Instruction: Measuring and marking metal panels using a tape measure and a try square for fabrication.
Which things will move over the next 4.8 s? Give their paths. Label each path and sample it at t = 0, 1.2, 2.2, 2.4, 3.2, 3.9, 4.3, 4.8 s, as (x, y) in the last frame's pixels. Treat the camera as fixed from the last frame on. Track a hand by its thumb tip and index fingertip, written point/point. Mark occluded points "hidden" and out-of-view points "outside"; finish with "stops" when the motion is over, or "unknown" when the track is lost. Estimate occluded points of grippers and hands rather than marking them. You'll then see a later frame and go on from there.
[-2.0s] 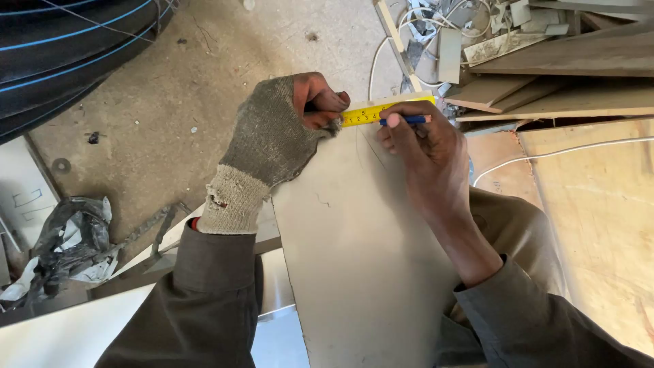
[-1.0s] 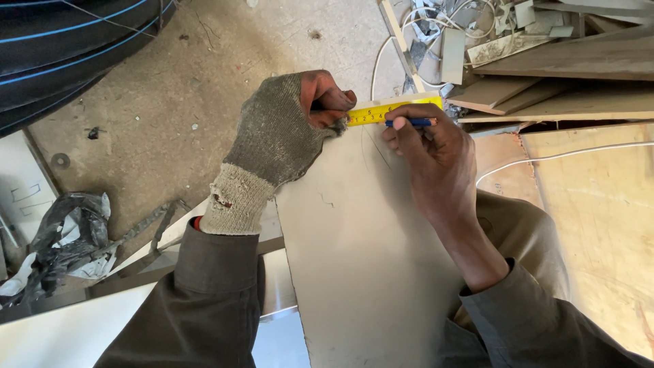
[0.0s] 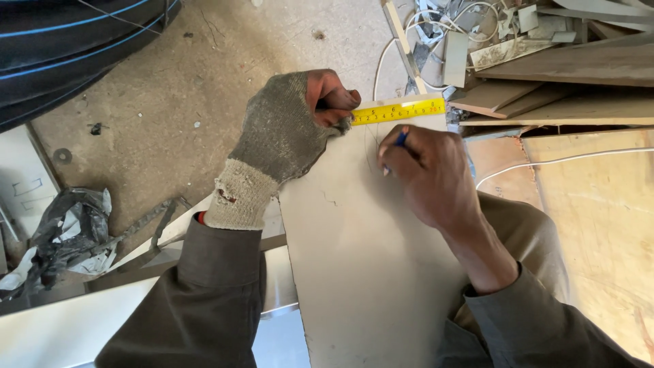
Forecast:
yellow tape measure: (399, 111) (398, 112) (406, 113) (428, 170) outside outside outside outside
blue pencil: (400, 141) (435, 123) (456, 97) (481, 161) (490, 321) outside outside outside
left hand: (347, 110)/(346, 109) (348, 111)/(347, 110) (318, 102)/(315, 90) (341, 108)/(343, 107) outside outside outside outside
right hand: (390, 148)/(386, 162) (422, 112)/(421, 147) (466, 116)/(453, 107) (490, 191)/(481, 184) (508, 343)/(500, 341) outside outside outside

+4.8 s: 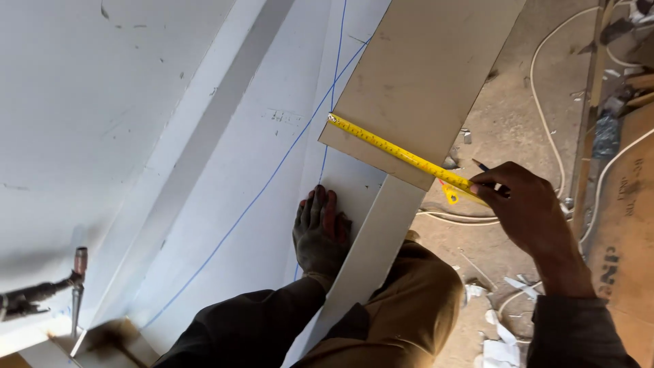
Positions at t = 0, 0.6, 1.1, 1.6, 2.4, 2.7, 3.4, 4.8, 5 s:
yellow tape measure: (404, 155) (411, 161) (371, 145) (384, 149) (394, 153) (388, 150) (384, 147) stops
blue pencil: (486, 170) (509, 180) (510, 190) (356, 146) (350, 142) (351, 144) (360, 164) (405, 166) (404, 168)
long beige metal panel: (434, 72) (434, 72) (380, 99) (391, 114) (381, 109) stops
left hand: (341, 215)/(330, 191) (319, 112)/(330, 101) (322, 122)/(336, 132) (331, 136)/(350, 130) (333, 141)/(343, 142) (331, 138)/(344, 138) (325, 138)/(347, 128) (331, 134)/(342, 127) (333, 132)/(343, 128)
right hand: (473, 188)/(475, 183) (502, 201)/(499, 199) (488, 197)/(492, 193) (352, 140)/(355, 142) (343, 132)/(352, 137) (344, 134)/(352, 139) (357, 153)/(363, 166) (400, 157)/(404, 162) (397, 160)/(403, 163)

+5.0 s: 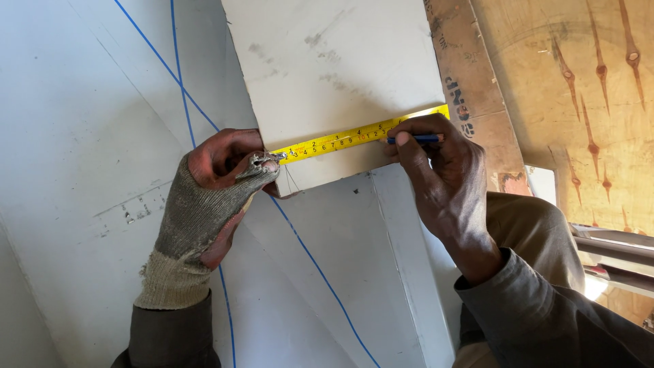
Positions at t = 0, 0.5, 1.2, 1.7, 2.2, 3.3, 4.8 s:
yellow tape measure: (360, 135) (359, 135) (361, 135) (362, 136) (362, 136) (360, 135) (385, 140)
blue pencil: (414, 139) (409, 139) (411, 135) (420, 132) (426, 129) (420, 132) (534, 71)
right hand: (402, 135)/(399, 132) (396, 136)/(395, 133) (398, 132)/(393, 131) (407, 129)/(402, 132) (421, 119)/(403, 130) (409, 127)/(396, 134) (519, 136)/(519, 103)

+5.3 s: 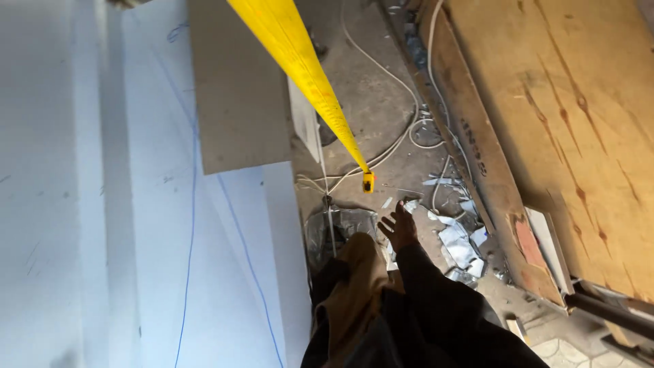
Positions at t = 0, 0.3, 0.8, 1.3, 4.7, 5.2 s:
yellow tape measure: (315, 186) (354, 200) (275, 285) (302, 317) hidden hidden
try square with yellow blade: hidden hidden hidden hidden (164, 343) outside
right hand: (401, 202)/(395, 204) (366, 184)/(355, 186) (266, 269)/(264, 268) (293, 319)/(289, 303) unknown

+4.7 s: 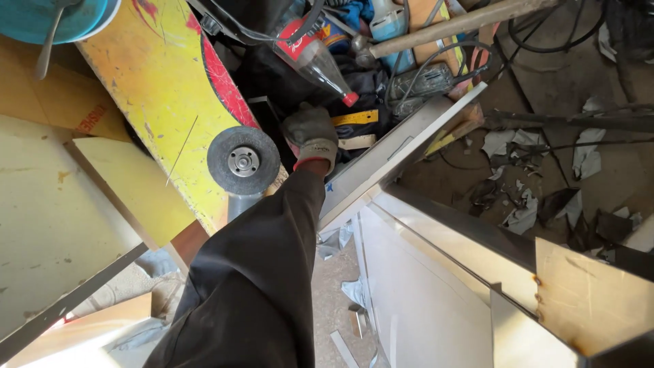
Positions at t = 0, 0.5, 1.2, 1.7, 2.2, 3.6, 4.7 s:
try square with yellow blade: (353, 119) outside hidden hidden hidden outside outside
left hand: (321, 118)/(315, 111) (363, 17)/(353, 13) unknown

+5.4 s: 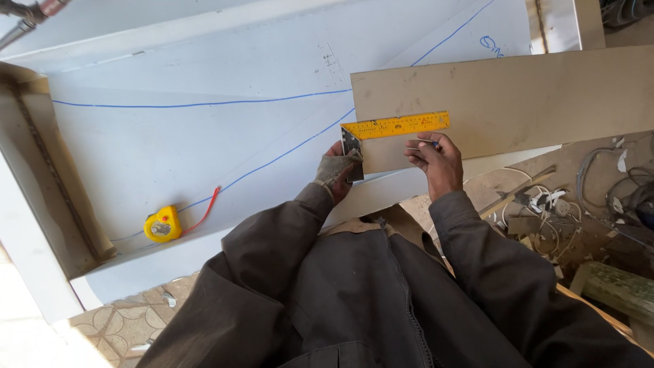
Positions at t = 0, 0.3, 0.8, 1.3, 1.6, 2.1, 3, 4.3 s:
blue pencil: (426, 144) (435, 140) (431, 107) (447, 125) (425, 119) (394, 124) (375, 119) (418, 111)
try square with yellow blade: (386, 127) (388, 115) (386, 112) stops
left hand: (355, 158)/(359, 148) (353, 143)/(356, 130) (352, 149)/(354, 130) (352, 141)/(353, 122) (353, 147)/(354, 128) (352, 140)/(352, 126) (352, 135)/(355, 126) (349, 134)/(353, 126)
right hand: (425, 145)/(421, 138) (431, 141)/(427, 134) (425, 106)/(419, 100) (440, 123)/(434, 116) (436, 114)/(421, 111) (391, 121)/(386, 124) (371, 115)/(370, 119) (410, 108)/(410, 114)

